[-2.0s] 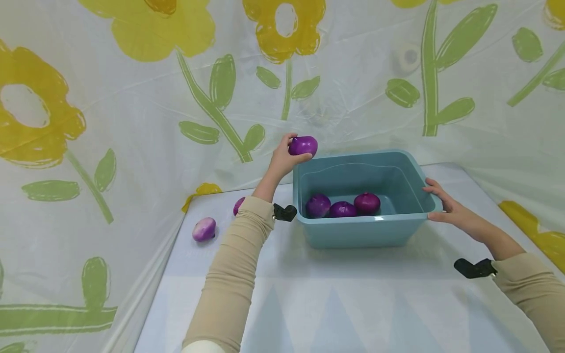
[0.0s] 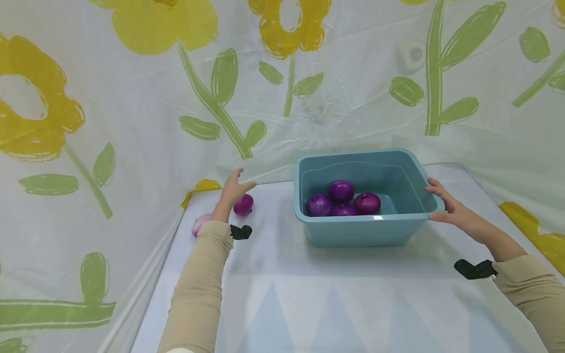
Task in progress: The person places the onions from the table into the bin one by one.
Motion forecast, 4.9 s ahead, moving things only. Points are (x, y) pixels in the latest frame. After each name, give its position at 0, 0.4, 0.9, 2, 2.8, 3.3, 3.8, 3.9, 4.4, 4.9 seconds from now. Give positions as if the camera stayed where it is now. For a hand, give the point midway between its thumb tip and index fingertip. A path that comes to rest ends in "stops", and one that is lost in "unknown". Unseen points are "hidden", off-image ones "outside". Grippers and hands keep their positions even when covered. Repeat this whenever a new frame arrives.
magenta onion: (243, 204) (245, 202) (246, 206) (246, 201) (242, 177) (249, 159) (265, 146) (272, 144) (300, 147) (323, 153)
left hand: (247, 176) (246, 200) (245, 207) (246, 200) (242, 174) (249, 156) (265, 143) (272, 141) (301, 142) (324, 149)

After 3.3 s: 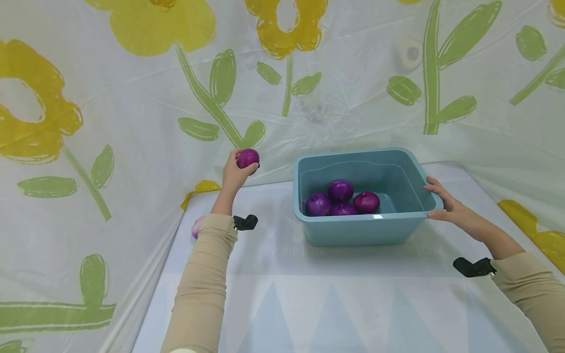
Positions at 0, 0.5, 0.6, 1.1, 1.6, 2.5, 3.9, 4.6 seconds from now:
magenta onion: (248, 160) (263, 147) (270, 145) (298, 147) (321, 153) (318, 214) hidden hidden
left hand: (248, 157) (263, 143) (270, 142) (299, 142) (323, 149) (291, 149) (203, 199) (201, 223)

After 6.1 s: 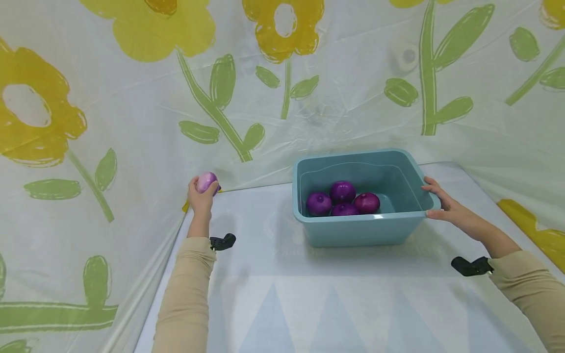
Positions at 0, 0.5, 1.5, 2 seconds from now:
pale purple and white onion: (207, 183) (233, 161) (282, 151) (305, 157)
left hand: (203, 179) (229, 155) (281, 144) (305, 149)

